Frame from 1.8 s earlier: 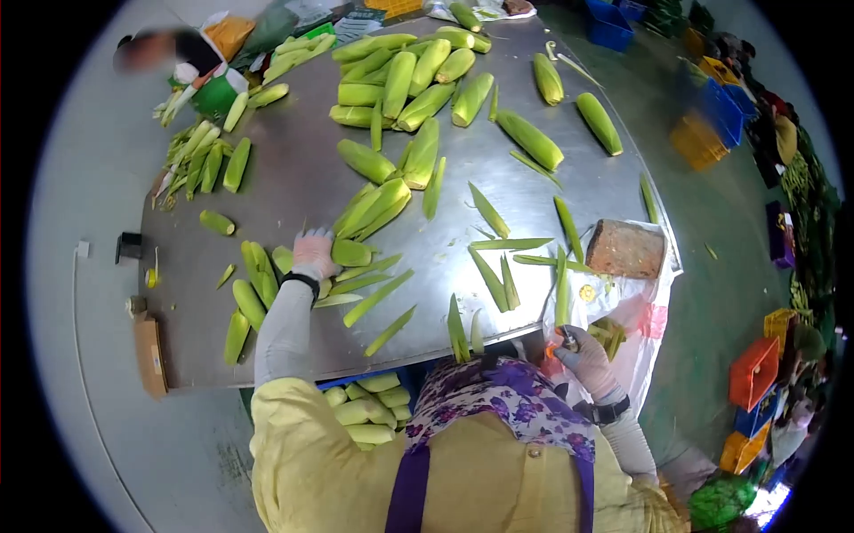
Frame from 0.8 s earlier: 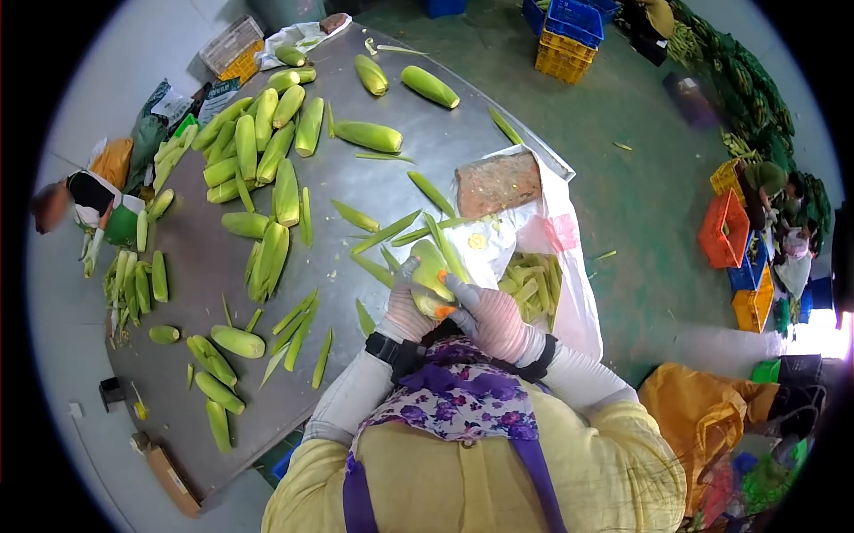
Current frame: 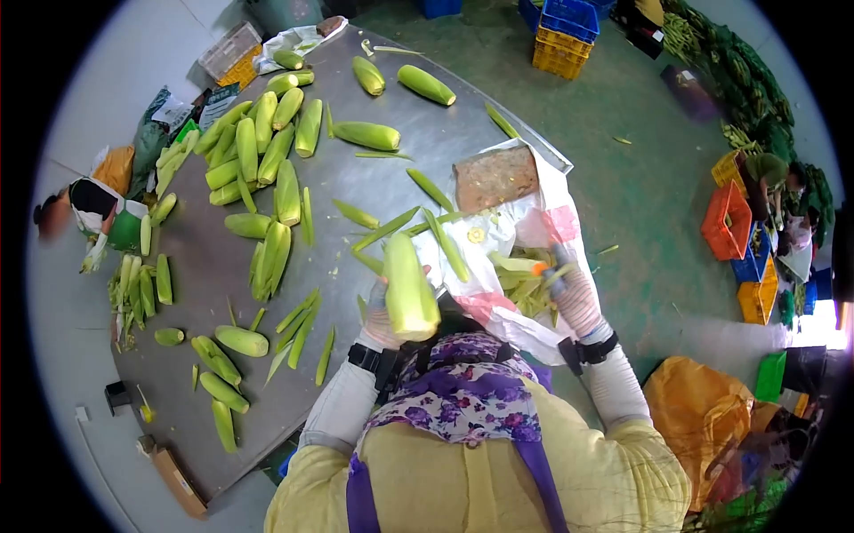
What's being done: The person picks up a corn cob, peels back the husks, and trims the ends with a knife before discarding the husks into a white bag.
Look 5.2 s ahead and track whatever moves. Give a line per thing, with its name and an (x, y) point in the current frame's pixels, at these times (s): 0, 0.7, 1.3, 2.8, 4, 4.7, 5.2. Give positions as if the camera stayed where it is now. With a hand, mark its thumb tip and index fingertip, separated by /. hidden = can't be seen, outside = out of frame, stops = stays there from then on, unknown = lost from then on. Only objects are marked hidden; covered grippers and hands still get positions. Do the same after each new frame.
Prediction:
curved knife: (454, 286) (478, 287) (487, 247) (528, 255) (501, 273) (538, 263) (435, 277)
green corn cob: (410, 286) (422, 285) (432, 295) (495, 268) (468, 281) (358, 330) hidden
left hand: (380, 282)/(421, 266) (410, 299)/(429, 260) (421, 293)/(435, 262) (489, 291)/(473, 254) (468, 282)/(465, 245) (329, 335)/(345, 316) (275, 386)/(278, 392)
right hand: (547, 275)/(550, 248) (490, 307)/(474, 279) (505, 279)/(479, 277) (513, 276)/(515, 271) (487, 294)/(493, 278) (548, 287)/(555, 272) (456, 296)/(462, 283)

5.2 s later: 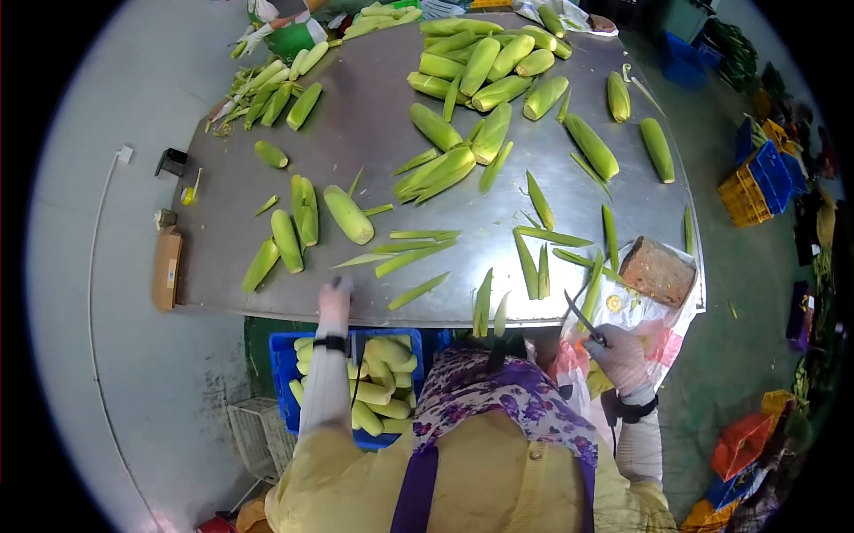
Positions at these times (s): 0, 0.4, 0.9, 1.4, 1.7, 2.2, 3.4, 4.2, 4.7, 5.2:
curved knife: (582, 318) (529, 300) (526, 314) (544, 333) (555, 345) (573, 365) (683, 371) (644, 323) (618, 309) (586, 292)
green corn cob: (348, 215) (373, 209) (542, 287) (553, 311) (530, 308) (582, 325) (594, 333) (338, 384) hidden hidden
green corn cob: (491, 133) (491, 133) (491, 133) (491, 133) (491, 133) (491, 133) (491, 133) (491, 133) (492, 127) (543, 178)
left hand: (350, 279)/(345, 284) (377, 211)/(382, 212) (529, 275)/(554, 284) (539, 312)/(555, 310) (499, 304)/(539, 312) (562, 324)/(591, 330) (586, 341)/(598, 325) (333, 383)/(340, 385) (516, 160)/(497, 143) (533, 162)/(547, 168)
right hand: (586, 347)/(595, 339) (542, 326)/(555, 294) (546, 347)/(556, 308) (616, 344)/(631, 314) (667, 368)/(685, 352) (576, 389)/(598, 349) (651, 366)/(652, 356) (634, 331)/(644, 322) (575, 356)/(588, 357) (575, 323)/(600, 298)

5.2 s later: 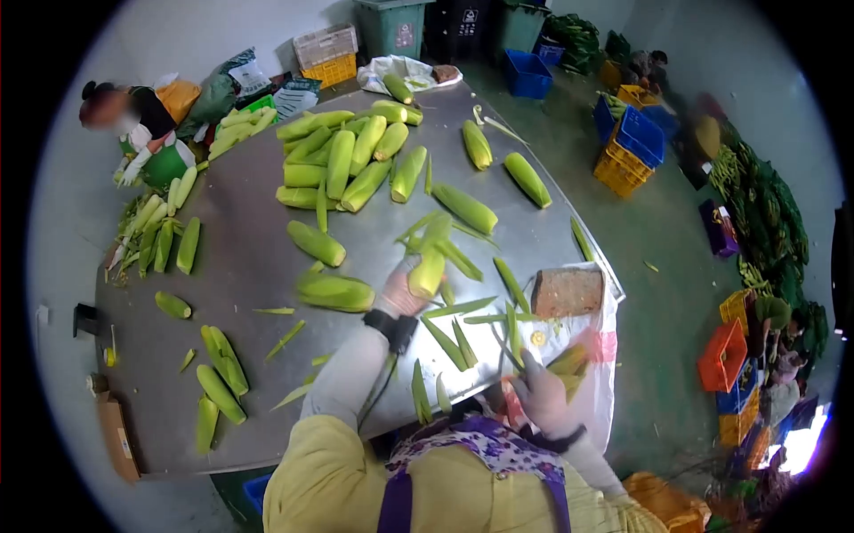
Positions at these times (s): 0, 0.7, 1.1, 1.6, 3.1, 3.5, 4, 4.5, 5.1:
curved knife: (508, 352) hidden hidden (535, 403) (551, 385) (482, 393) (501, 377) (535, 362) (567, 346)
green corn cob: (430, 257) (491, 353) (474, 357) (514, 360) (468, 392) (454, 402) (461, 403) (450, 400) (315, 527)
left hand: (417, 254)/(431, 253) (492, 361)/(503, 347) (454, 366)/(497, 358) (512, 379)/(532, 362) (471, 393)/(471, 383) (466, 414)/(442, 386) (471, 428)/(456, 386) (453, 405)/(460, 389) (323, 518)/(315, 524)
right hand: (511, 381)/(524, 350) (529, 361)/(534, 332) (608, 365)/(618, 343) (544, 419)/(545, 380) (544, 393)/(545, 377) (477, 411)/(479, 394) (495, 398)/(497, 386) (560, 382)/(549, 373) (570, 358)/(575, 348)

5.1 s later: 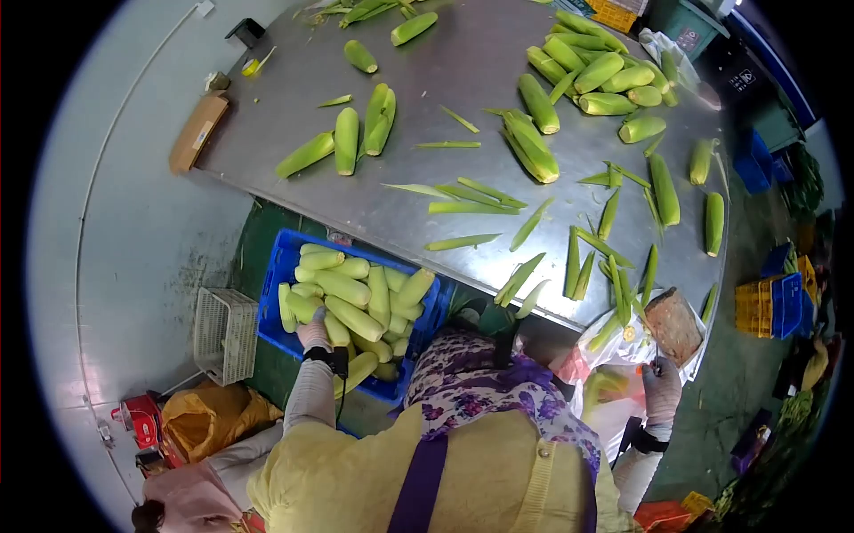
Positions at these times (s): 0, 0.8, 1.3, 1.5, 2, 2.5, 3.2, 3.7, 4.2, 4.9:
curved knife: (651, 357) (617, 325) (619, 335) (623, 327) (575, 281) (617, 311) (613, 339) (610, 358) (649, 345) (682, 401)
green corn cob: (347, 140) (347, 140) (444, 154) (473, 162) (595, 239) (616, 292) (613, 309) (625, 316) (627, 301) (621, 330)
left hand: (323, 305)/(308, 306) (342, 168)/(322, 165) (431, 171)/(419, 145) (456, 188)/(451, 169) (573, 221)/(597, 244) (619, 277)/(625, 290) (590, 273)/(615, 320) (616, 321)/(625, 330) (620, 335)/(636, 316) (618, 331)/(632, 322)
right hand: (644, 369)/(653, 366) (609, 347)/(622, 339) (612, 361)/(621, 358) (616, 349)/(626, 346) (580, 313)/(606, 282) (606, 340)/(639, 317) (648, 419)/(658, 417) (602, 377)/(632, 353) (638, 363)/(638, 340) (652, 387)/(650, 378)

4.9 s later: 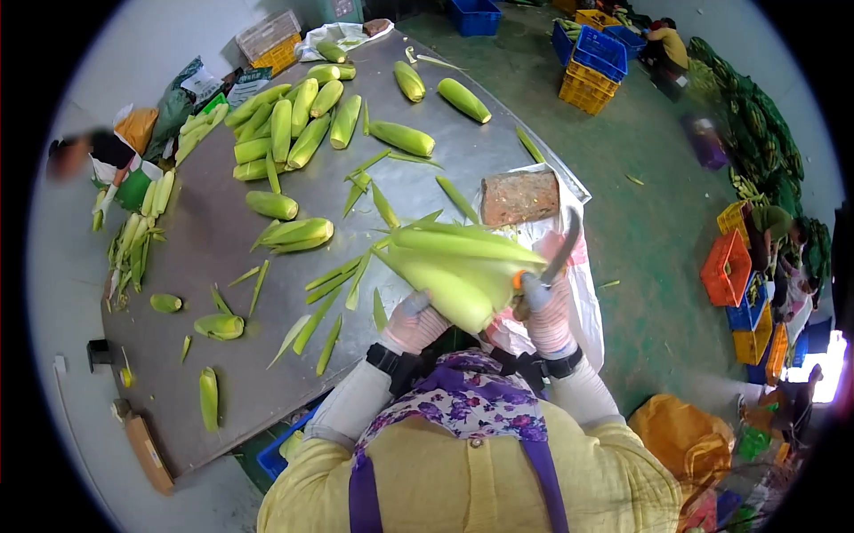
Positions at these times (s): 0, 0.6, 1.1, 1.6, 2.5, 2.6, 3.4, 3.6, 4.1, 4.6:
curved knife: (563, 249) (486, 285) (449, 270) (469, 257) (505, 273) (479, 277) (470, 272) (511, 231) (518, 273) (450, 249)
green corn cob: (440, 286) (463, 287) (435, 305) (430, 300) (438, 285) (452, 286) (443, 293) (431, 293) (367, 290) (422, 296)
left hand: (433, 294)/(450, 265) (446, 292)/(454, 278) (449, 324)/(423, 285) (433, 323)/(433, 279) (453, 301)/(437, 265) (466, 307)/(453, 265) (462, 306)/(433, 266) (424, 294)/(421, 269) (339, 274)/(368, 261) (411, 304)/(420, 274)
right hand: (521, 279)/(518, 271) (483, 304)/(486, 279) (453, 306)/(458, 294) (465, 297)/(464, 298) (490, 286)/(493, 255) (463, 295)/(463, 260) (458, 278)/(458, 269) (484, 269)/(475, 262) (510, 281)/(512, 268) (438, 291)/(436, 283)

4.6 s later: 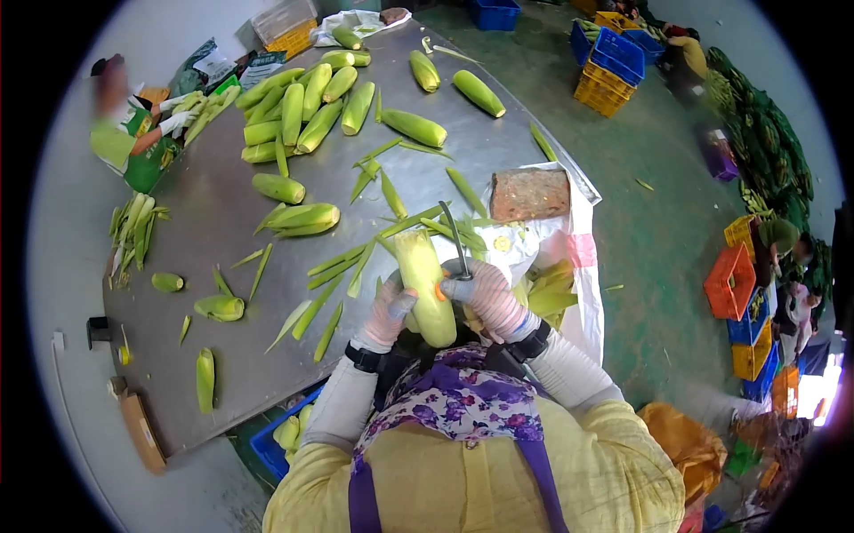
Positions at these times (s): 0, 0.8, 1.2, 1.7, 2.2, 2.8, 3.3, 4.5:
curved knife: (456, 243) (495, 251) (509, 254) (437, 289) (423, 287) (399, 294) (417, 291) (460, 306)
green corn cob: (426, 288) (319, 353) (348, 448) hidden hidden hidden hidden hidden
green corn cob: (219, 308) (219, 308) (219, 308) (219, 308) (243, 279) (392, 271) (419, 279) (437, 266)
left hand: (414, 296)/(424, 265) (297, 347)/(307, 339) (327, 445)/(338, 443) (244, 336)/(249, 341) (239, 281)/(248, 271) (370, 262)/(404, 253) (401, 268)/(427, 254) (418, 277)/(444, 259)
right hand: (442, 284)/(441, 276) (557, 289)/(565, 276) (522, 273)/(526, 260) (469, 310)/(458, 287) (436, 304)/(436, 279) (426, 311)/(417, 266) (445, 309)/(439, 262) (489, 328)/(484, 277)

